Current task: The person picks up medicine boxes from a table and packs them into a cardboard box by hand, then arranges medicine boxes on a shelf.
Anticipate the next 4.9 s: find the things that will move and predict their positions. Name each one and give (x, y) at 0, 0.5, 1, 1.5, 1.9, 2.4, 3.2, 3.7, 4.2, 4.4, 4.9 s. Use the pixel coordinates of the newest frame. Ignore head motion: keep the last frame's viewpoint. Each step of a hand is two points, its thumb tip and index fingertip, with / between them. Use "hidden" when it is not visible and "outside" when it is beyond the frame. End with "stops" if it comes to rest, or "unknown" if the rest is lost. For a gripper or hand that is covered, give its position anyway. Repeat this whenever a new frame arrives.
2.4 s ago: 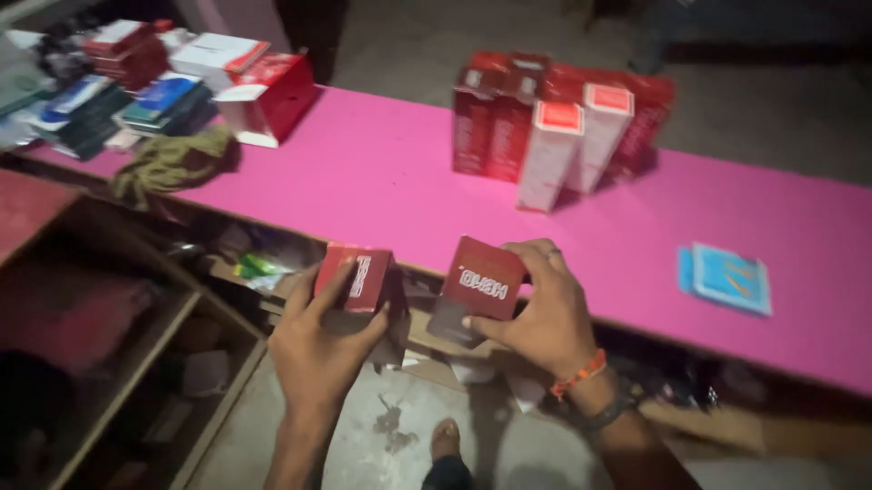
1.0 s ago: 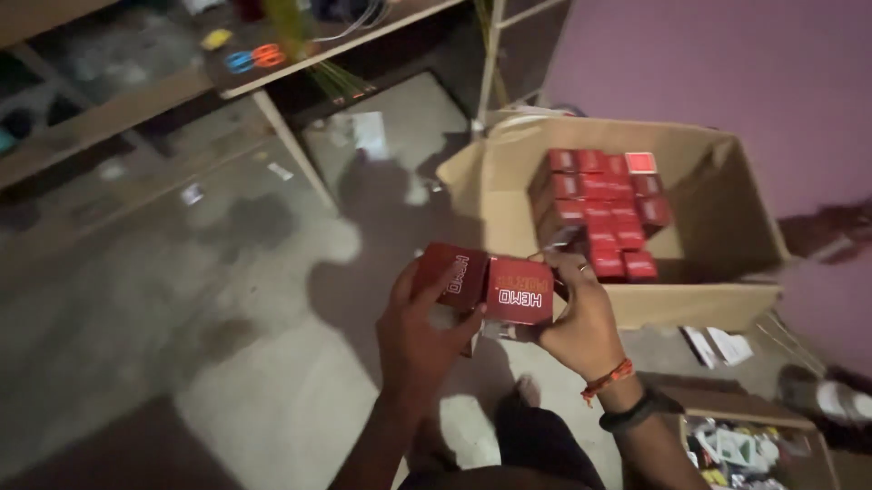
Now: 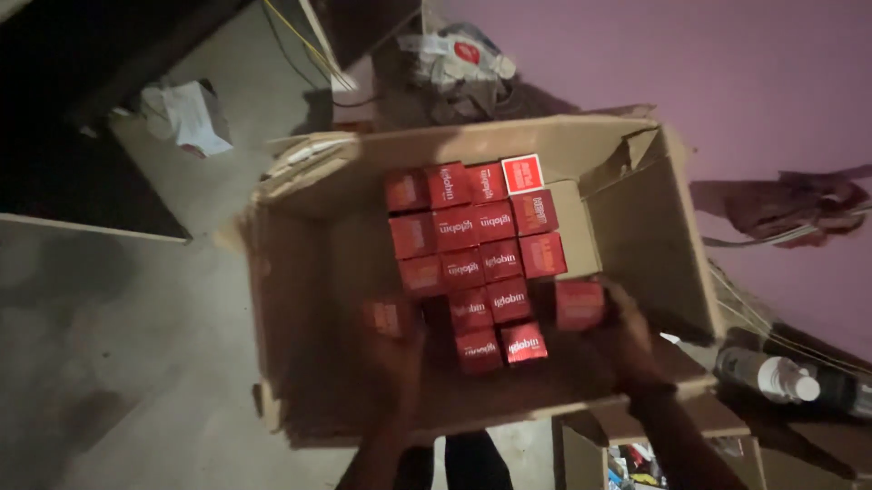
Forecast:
dark red Hemo Forte box: (386, 320) (431, 313) (427, 336) (445, 317) stops
dark red Hemo Forte box: (578, 304) (558, 293) (560, 304) (573, 287) stops
left hand: (428, 319)/(387, 299) (438, 322)/(421, 304) (438, 347)/(424, 330) (415, 364)/(413, 362) (328, 426)/(320, 408) outside outside unknown
right hand: (583, 323)/(589, 281) (569, 289)/(559, 284) (563, 310)/(564, 306) (559, 319)/(552, 318) (402, 368)/(401, 356) outside outside unknown

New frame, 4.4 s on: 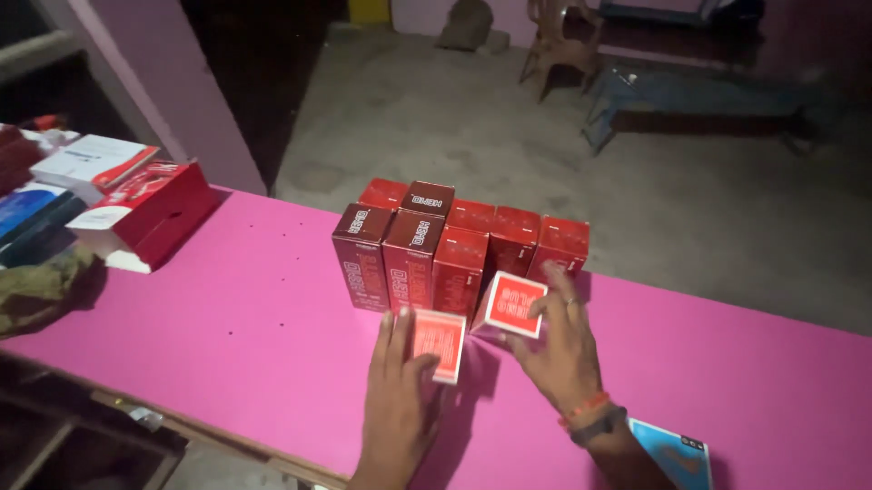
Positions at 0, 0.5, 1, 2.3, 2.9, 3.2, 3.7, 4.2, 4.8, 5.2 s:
white and red Hemo Plus box: (436, 346) (445, 357) (529, 439) hidden hidden hidden hidden hidden hidden hidden
white and red Hemo Plus box: (514, 308) (503, 359) (587, 475) hidden hidden hidden hidden hidden hidden hidden
left hand: (436, 393)/(431, 354) (444, 390)/(419, 315) (531, 479)/(514, 380) unknown
right hand: (506, 334)/(534, 310) (505, 395)/(540, 326) outside/(583, 467) unknown

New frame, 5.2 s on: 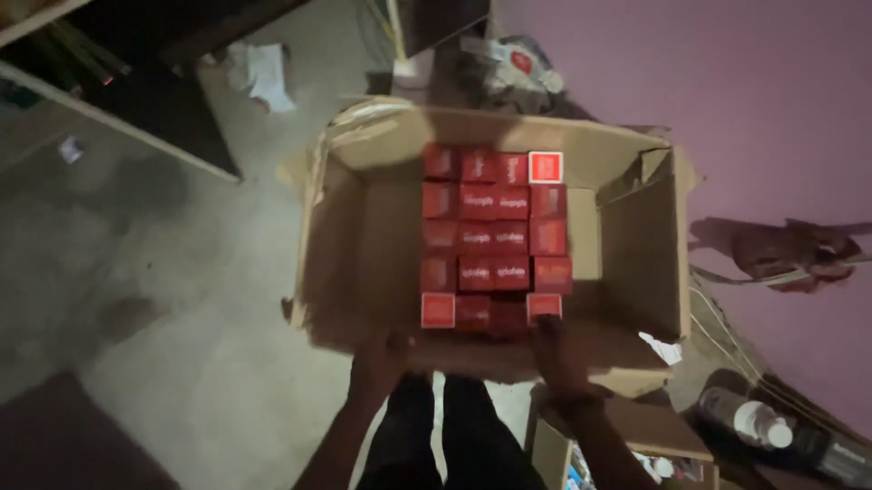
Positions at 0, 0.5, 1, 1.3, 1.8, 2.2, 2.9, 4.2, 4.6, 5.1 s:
left hand: (411, 338)/(403, 332) (280, 439)/(272, 419) outside outside outside unknown
right hand: (535, 333)/(537, 321) (464, 341)/(455, 325) outside outside outside unknown

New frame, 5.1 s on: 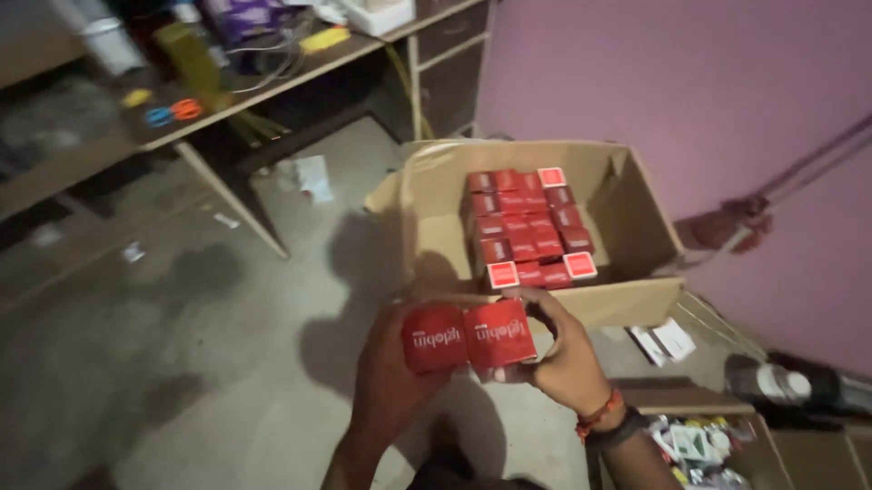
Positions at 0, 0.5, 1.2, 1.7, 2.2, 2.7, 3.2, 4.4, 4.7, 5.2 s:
red Iglobin box: (435, 338) (471, 229) (449, 201) (448, 198) (447, 190) (455, 190) stops
red Iglobin box: (500, 335) (577, 237) (594, 200) (590, 177) stops
left hand: (455, 364)/(420, 295) (494, 244)/(472, 196) (452, 202)/(442, 186) (451, 202)/(439, 193) (449, 196)/(442, 199) (467, 207)/(462, 201) (383, 282)/(378, 272) outside unknown
right hand: (494, 374)/(506, 294) (570, 250)/(596, 205) (599, 205)/(604, 186) (590, 172)/(587, 180) (592, 182)/(588, 198) (571, 150)/(555, 159) (430, 212)/(421, 222) outside unknown

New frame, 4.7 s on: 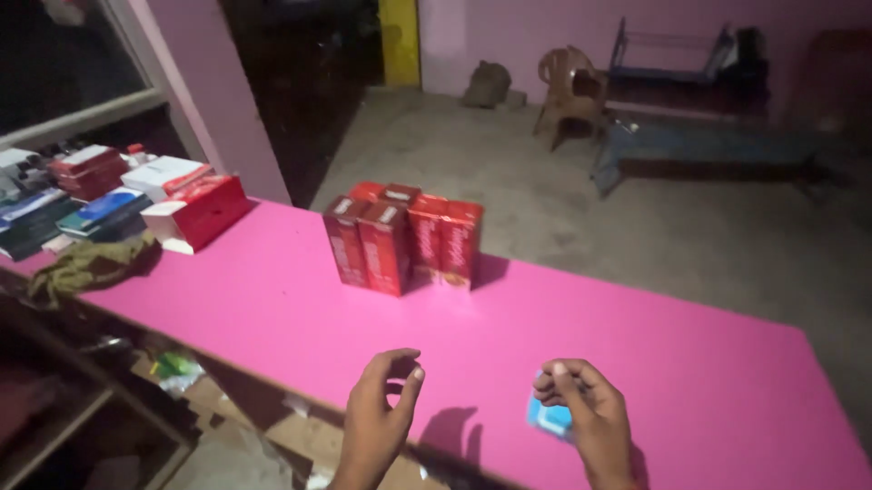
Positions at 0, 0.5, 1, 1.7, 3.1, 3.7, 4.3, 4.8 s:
dark red Hemo Forte box: (346, 241) (346, 241) (349, 223) (399, 351) hidden hidden hidden hidden
dark red Hemo Forte box: (386, 246) (386, 246) (400, 218) (448, 364) hidden hidden hidden hidden
left hand: (418, 369)/(412, 350) (342, 218)/(342, 177) (329, 214)/(328, 187) (369, 360)/(392, 310) unknown
right hand: (561, 371)/(545, 371) (383, 229)/(398, 195) (383, 226)/(400, 204) (414, 386)/(442, 321) unknown

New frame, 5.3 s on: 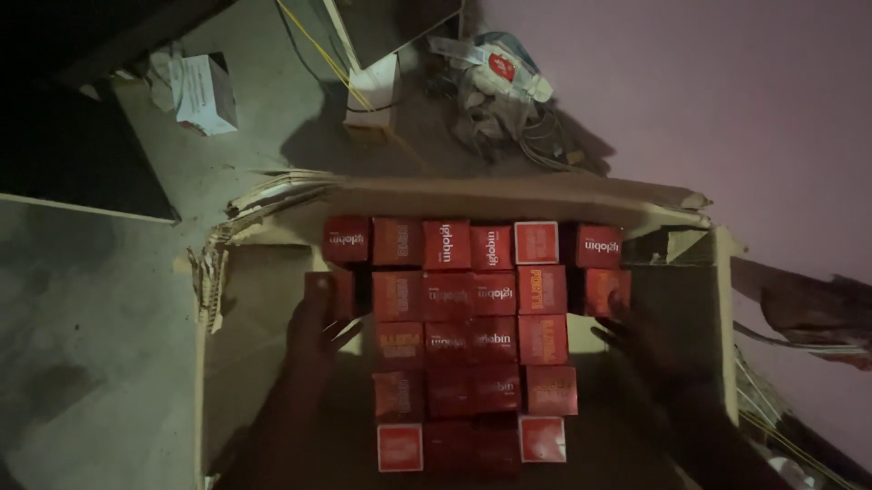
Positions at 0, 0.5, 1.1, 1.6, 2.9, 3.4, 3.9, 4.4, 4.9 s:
dark red Hemo Forte box: (330, 294) (345, 284) (331, 293) (331, 293) hidden hidden hidden hidden hidden
left hand: (321, 286)/(333, 287) (340, 286)/(345, 284) (348, 313)/(332, 304) outside unknown
right hand: (616, 298)/(609, 290) (607, 355)/(607, 299) (620, 350)/(612, 342) outside unknown

